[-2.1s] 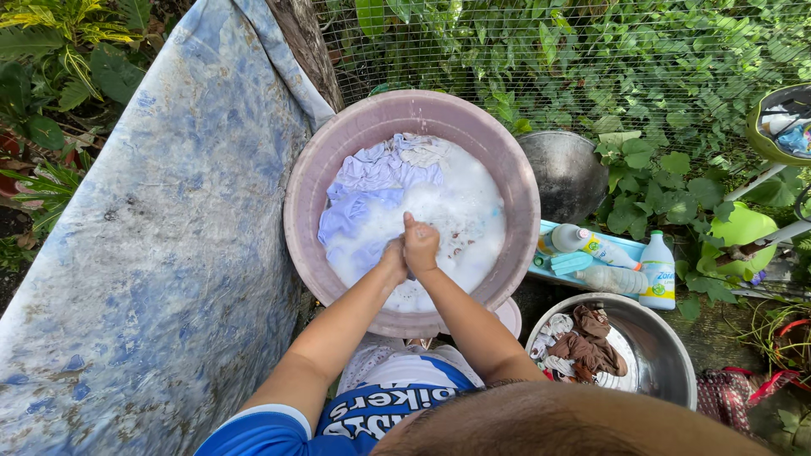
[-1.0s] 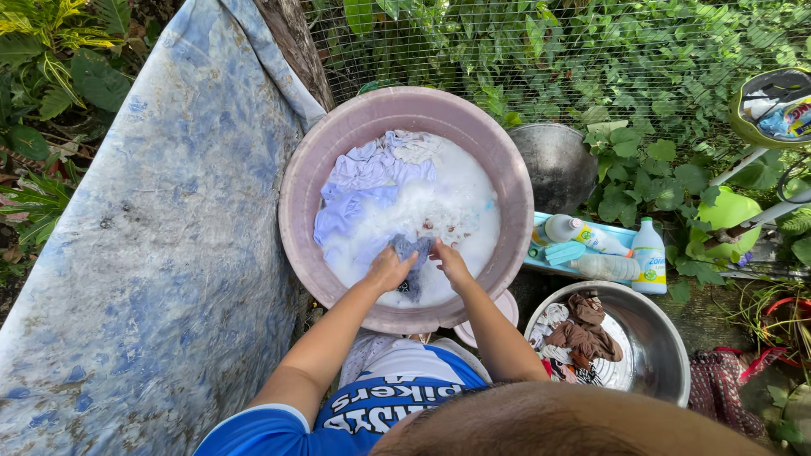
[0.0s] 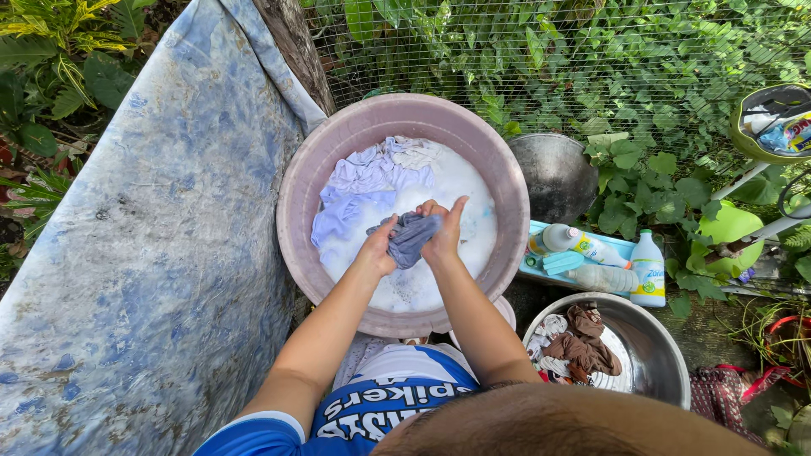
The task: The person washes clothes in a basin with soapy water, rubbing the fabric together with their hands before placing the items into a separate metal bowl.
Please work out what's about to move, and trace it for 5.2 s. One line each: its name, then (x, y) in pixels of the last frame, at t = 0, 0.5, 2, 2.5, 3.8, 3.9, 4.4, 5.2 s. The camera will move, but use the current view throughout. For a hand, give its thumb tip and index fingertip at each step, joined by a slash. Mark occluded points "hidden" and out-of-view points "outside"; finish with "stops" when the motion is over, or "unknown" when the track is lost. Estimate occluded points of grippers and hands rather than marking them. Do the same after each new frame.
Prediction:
small gray-blue shorts with black label: (409, 237) hidden (415, 250) (413, 260) (411, 246) (410, 243) (406, 231) (413, 245)
left hand: (393, 218)/(401, 224) (408, 204)/(411, 222) (386, 231)/(395, 238) (406, 244)/(419, 247) (387, 233)/(402, 240) (391, 229)/(411, 235) (396, 221)/(403, 221) (412, 220)/(425, 227)
right hand: (470, 204)/(440, 225) (402, 207)/(408, 223) (473, 223)/(479, 224) (420, 266)/(415, 241) (437, 216)/(453, 209) (423, 253)/(432, 223) (385, 224)/(402, 213) (434, 231)/(435, 217)

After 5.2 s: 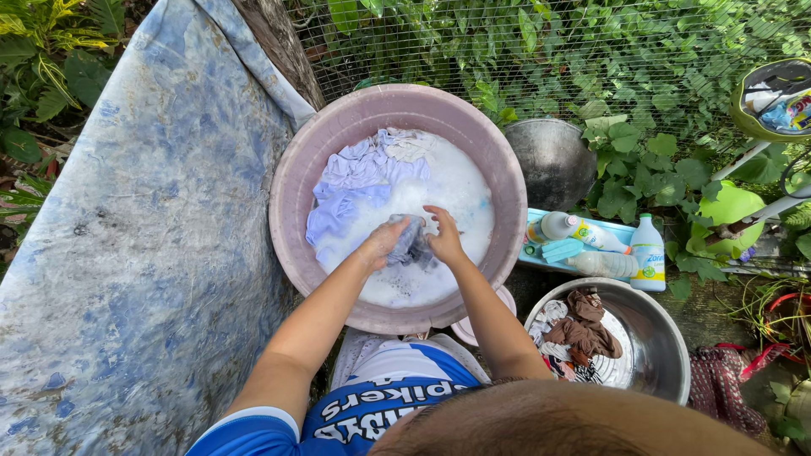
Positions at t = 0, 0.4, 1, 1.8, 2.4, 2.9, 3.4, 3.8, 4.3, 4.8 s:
small gray-blue shorts with black label: (411, 243) (396, 225) (404, 241) (400, 227) (396, 216) (380, 215) (395, 230) (388, 220) (383, 230) (384, 217)
left hand: (408, 218)/(423, 224) (358, 208)/(380, 212) (402, 217)/(414, 215) (378, 211)/(398, 209) (383, 225)/(385, 217) (364, 200)/(378, 198) (381, 203)/(393, 207) (389, 210)/(393, 217) (393, 209)/(396, 216) (349, 193)/(370, 193)
right hand: (431, 228)/(432, 214) (422, 217)/(408, 204) (403, 206)/(402, 196) (455, 208)/(443, 216) (440, 217)/(439, 228) (415, 239)/(422, 243) (332, 223)/(355, 232) (367, 200)/(378, 218) (388, 183)/(388, 200) (447, 202)/(436, 220)

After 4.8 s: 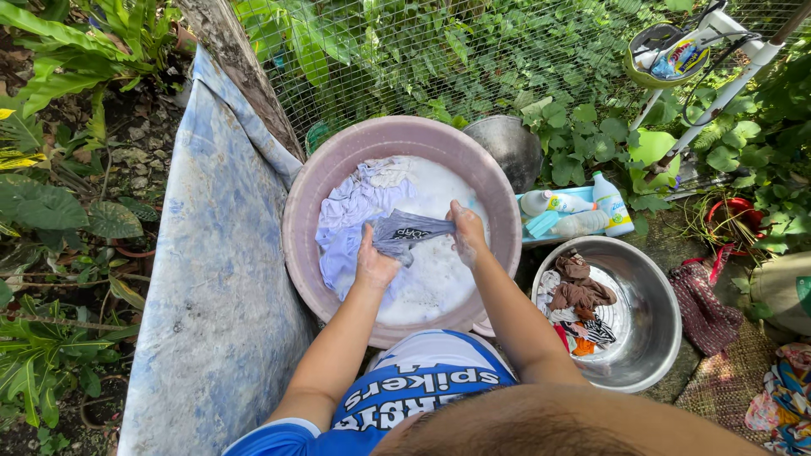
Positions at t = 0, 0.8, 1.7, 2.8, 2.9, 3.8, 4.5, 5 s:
small gray-blue shorts with black label: (405, 234) (400, 238) (409, 245) (421, 253) (418, 257) (422, 247) (413, 232) (409, 229)
left hand: (367, 224)/(386, 218) (403, 220)/(416, 221) (391, 221)/(400, 223) (418, 269)/(408, 277) (423, 289)/(410, 294) (418, 252)/(410, 259) (392, 217)/(404, 219) (399, 215)/(404, 216)
right hand: (456, 203)/(451, 221) (430, 204)/(412, 229) (426, 224)/(427, 238) (448, 263)/(449, 249) (442, 289)/(428, 273) (439, 251)/(426, 229) (377, 226)/(384, 222) (416, 213)/(408, 228)

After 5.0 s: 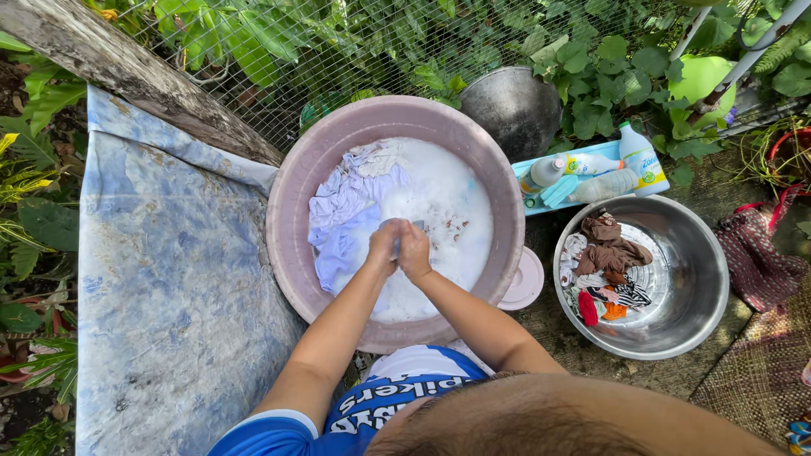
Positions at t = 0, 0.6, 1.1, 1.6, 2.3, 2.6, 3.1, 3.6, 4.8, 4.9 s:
small gray-blue shorts with black label: (400, 236) (397, 244) (411, 246) (417, 244) (386, 234) (400, 240) (409, 255) (402, 255) (407, 259) (406, 261)
left hand: (389, 221)/(396, 220) (377, 251)/(388, 257) (422, 265)/(418, 273) (393, 230)/(412, 226) (385, 213)/(398, 218) (386, 214)/(395, 218) (376, 234)/(405, 232) (338, 249)/(369, 246) (402, 279)/(396, 279) (408, 277)/(402, 272)
right hand: (405, 221)/(399, 236) (445, 199)/(441, 207) (447, 256)/(445, 268) (434, 250)/(422, 233) (373, 218)/(382, 225) (406, 215)/(407, 237) (439, 219)/(431, 227) (463, 224)/(462, 208) (437, 285)/(445, 266) (424, 282)/(430, 268)

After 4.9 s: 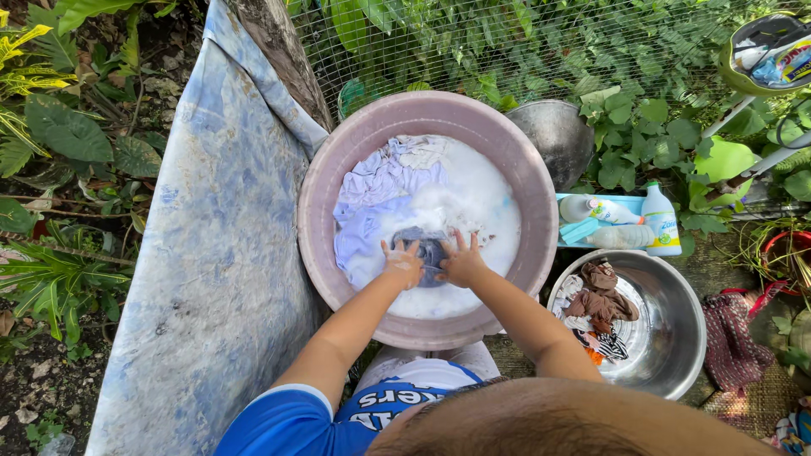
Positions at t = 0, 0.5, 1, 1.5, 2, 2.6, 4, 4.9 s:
small gray-blue shorts with black label: (424, 255) (428, 261) (431, 267) (429, 222) (434, 178) (432, 199) (426, 232) (431, 250)
left hand: (424, 271)/(417, 264) (414, 285)/(412, 284) (402, 285)/(406, 274) (386, 215)/(389, 202) (359, 137)/(359, 116) (428, 158)/(408, 146) (417, 212)/(428, 218) (411, 245)/(416, 250)
right hand: (438, 280)/(446, 268) (448, 281)/(450, 280) (459, 279)/(448, 265) (482, 232)/(481, 217) (527, 167)/(532, 140) (483, 164)/(497, 143) (429, 186)/(427, 199) (471, 216)/(487, 207)

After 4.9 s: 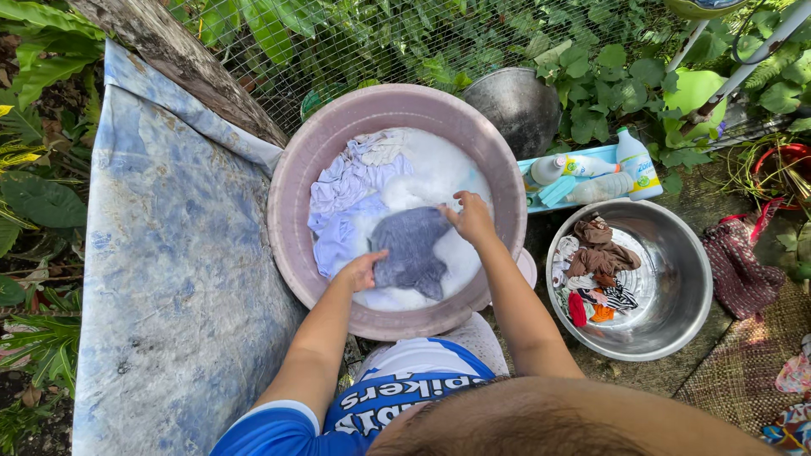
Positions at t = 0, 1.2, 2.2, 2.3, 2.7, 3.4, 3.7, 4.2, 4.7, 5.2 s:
small gray-blue shorts with black label: (411, 250) (400, 265) (408, 248) (409, 246) (412, 240) (396, 242) (383, 245) (382, 249) (388, 250) (390, 234)
left hand: (390, 249)/(398, 253) (391, 231)/(404, 238) (402, 223)/(410, 230) (387, 214)/(403, 219) (374, 237)/(381, 243) (388, 236)/(398, 234) (392, 216)/(400, 214) (405, 236)/(402, 222) (401, 230)/(403, 222) (395, 213)/(399, 219)
right hand: (441, 208)/(456, 196) (384, 220)/(390, 235) (404, 181)/(408, 204) (392, 206)/(398, 226) (438, 209)/(444, 219) (386, 279)/(393, 272) (380, 296)/(382, 285) (441, 215)/(428, 224) (452, 186)/(430, 203) (400, 184)/(403, 211)

